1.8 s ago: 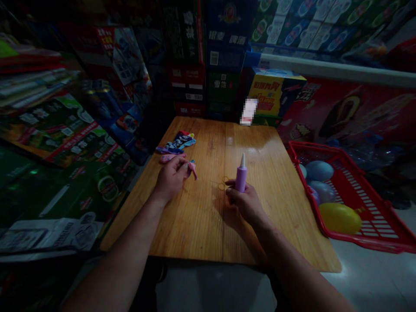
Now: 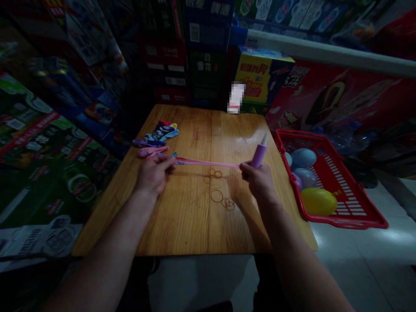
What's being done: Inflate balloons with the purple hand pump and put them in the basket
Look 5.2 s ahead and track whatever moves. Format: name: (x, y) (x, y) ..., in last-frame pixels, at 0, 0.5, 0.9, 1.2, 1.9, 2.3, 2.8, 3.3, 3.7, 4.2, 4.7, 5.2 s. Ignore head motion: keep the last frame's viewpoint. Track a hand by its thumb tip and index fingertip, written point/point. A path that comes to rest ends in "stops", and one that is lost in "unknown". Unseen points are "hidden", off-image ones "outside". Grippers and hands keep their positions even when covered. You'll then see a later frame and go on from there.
purple hand pump: (259, 156) (228, 162) (221, 163) (216, 167) (205, 184) (200, 191) (210, 187) (205, 186) (204, 186) (203, 185) stops
pink printed balloon: (198, 162) (199, 174) (201, 179) (181, 167) (170, 173) (172, 170) (180, 169) (180, 166) (181, 165) (184, 165) stops
left hand: (181, 161)/(177, 162) (197, 169)/(192, 173) (202, 171)/(206, 184) (189, 166)/(188, 169) (171, 160)/(174, 163) (171, 159)/(177, 161) (178, 162)/(182, 161) (183, 164)/(182, 161) (187, 166)/(185, 162) (191, 168)/(193, 166) (191, 169)/(190, 168) (192, 173)/(189, 166)
right hand: (238, 166)/(242, 169) (211, 171)/(214, 174) (203, 175)/(206, 177) (206, 175)/(208, 175) (206, 192)/(202, 186) (199, 198)/(194, 189) (209, 194)/(207, 187) (209, 196)/(209, 194) (206, 195)/(207, 195) (205, 193)/(206, 198) (205, 192)/(207, 190) (207, 191)/(207, 187)

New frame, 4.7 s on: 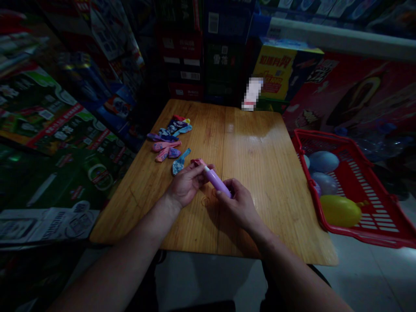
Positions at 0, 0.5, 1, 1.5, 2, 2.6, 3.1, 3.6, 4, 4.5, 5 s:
purple hand pump: (218, 183) (219, 183) (222, 183) (222, 179) (218, 173) (204, 155) (211, 156) (218, 163) (218, 165) (214, 165) (199, 155)
pink printed balloon: (198, 163) (198, 163) (201, 167) (199, 164) (195, 158) (174, 149) (180, 148) (183, 152) (181, 154) (178, 154) (159, 148)
left hand: (205, 166)/(203, 165) (205, 171)/(202, 163) (209, 176)/(205, 175) (208, 168)/(212, 164) (203, 162)/(206, 160) (186, 148)/(187, 145) (195, 151)/(196, 147) (200, 155)/(198, 154) (202, 159)/(200, 155) (198, 158)/(200, 154) (183, 148)/(187, 145)
right hand: (218, 191)/(219, 189) (220, 190)/(219, 186) (223, 191)/(222, 185) (222, 186)/(221, 180) (224, 179)/(223, 177) (255, 164)/(257, 164) (252, 167)/(255, 164) (242, 169)/(243, 166) (240, 169)/(241, 168) (235, 169)/(235, 168) (247, 168)/(250, 165)

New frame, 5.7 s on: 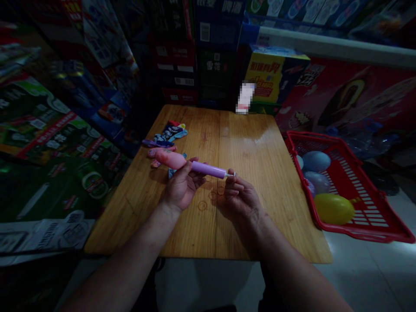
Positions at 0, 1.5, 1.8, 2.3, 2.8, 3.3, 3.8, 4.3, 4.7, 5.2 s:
purple hand pump: (209, 170) (195, 164) (206, 173) (200, 166) (197, 166) (207, 173) stops
pink printed balloon: (171, 159) (155, 157) (167, 161) (160, 159) (158, 159) (169, 161) stops
left hand: (190, 161)/(193, 158) (181, 159)/(186, 157) (190, 165)/(195, 164) (182, 160)/(187, 157) (181, 160)/(185, 157) (189, 163)/(193, 162) (193, 168)/(196, 165) (185, 164)/(191, 162) (186, 162)/(192, 161) (192, 167)/(197, 165)

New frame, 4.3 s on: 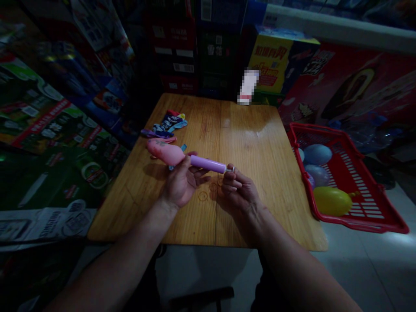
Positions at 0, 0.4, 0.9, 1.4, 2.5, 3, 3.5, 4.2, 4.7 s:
purple hand pump: (208, 165) (207, 162) (209, 164) (206, 165) (193, 155) (199, 159) (206, 162) (209, 164) (209, 164)
pink printed balloon: (166, 153) (168, 150) (167, 152) (170, 154) (151, 147) (160, 147) (167, 149) stops
left hand: (186, 154)/(191, 152) (187, 152)/(192, 151) (192, 157)/(197, 156) (190, 156)/(195, 155) (177, 149)/(185, 148) (181, 149)/(187, 148) (189, 153)/(195, 153) (189, 154)/(197, 149) (192, 156)/(199, 153)

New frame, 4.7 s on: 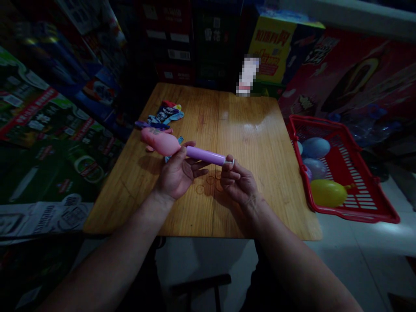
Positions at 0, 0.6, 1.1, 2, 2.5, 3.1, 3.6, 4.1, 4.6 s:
purple hand pump: (206, 156) (203, 158) (186, 147) (198, 154) (185, 148) (197, 155) (204, 158) (202, 158) (193, 151)
pink printed balloon: (162, 143) (160, 144) (140, 138) (153, 142) (138, 139) (155, 139) (160, 141) (161, 146) (144, 140)
left hand: (187, 147)/(195, 145) (184, 147)/(192, 146) (170, 141)/(181, 139) (175, 143)/(185, 142) (170, 141)/(180, 140) (176, 144)/(186, 144) (185, 148)/(193, 149) (184, 148)/(194, 145) (173, 142)/(183, 139)
right hand: (226, 161)/(227, 159) (226, 163)/(228, 161) (235, 159)/(238, 157) (234, 161)/(237, 159) (235, 161)/(237, 159) (230, 162)/(232, 160) (226, 163)/(227, 162) (224, 163)/(224, 163) (233, 161)/(236, 159)

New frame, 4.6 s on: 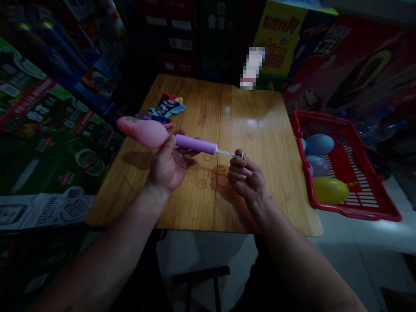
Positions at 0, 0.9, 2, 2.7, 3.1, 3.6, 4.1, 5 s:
purple hand pump: (196, 145) (207, 152) (190, 141) (190, 143) (206, 151) (206, 154) (187, 141) (203, 154)
pink printed balloon: (145, 133) (162, 135) (138, 127) (139, 128) (159, 133) (161, 135) (133, 125) (156, 137)
left hand: (174, 135)/(185, 133) (188, 140)/(197, 140) (172, 134)/(182, 133) (171, 135)/(183, 133) (187, 140)/(196, 141) (185, 140)/(194, 140) (169, 132)/(180, 130) (185, 143)/(194, 143)
right hand: (236, 156)/(239, 154) (228, 158)/(230, 157) (237, 154)/(239, 152) (236, 156)/(238, 154) (228, 159)/(229, 156) (231, 157)/(232, 157) (239, 153)/(241, 152) (225, 160)/(226, 159)

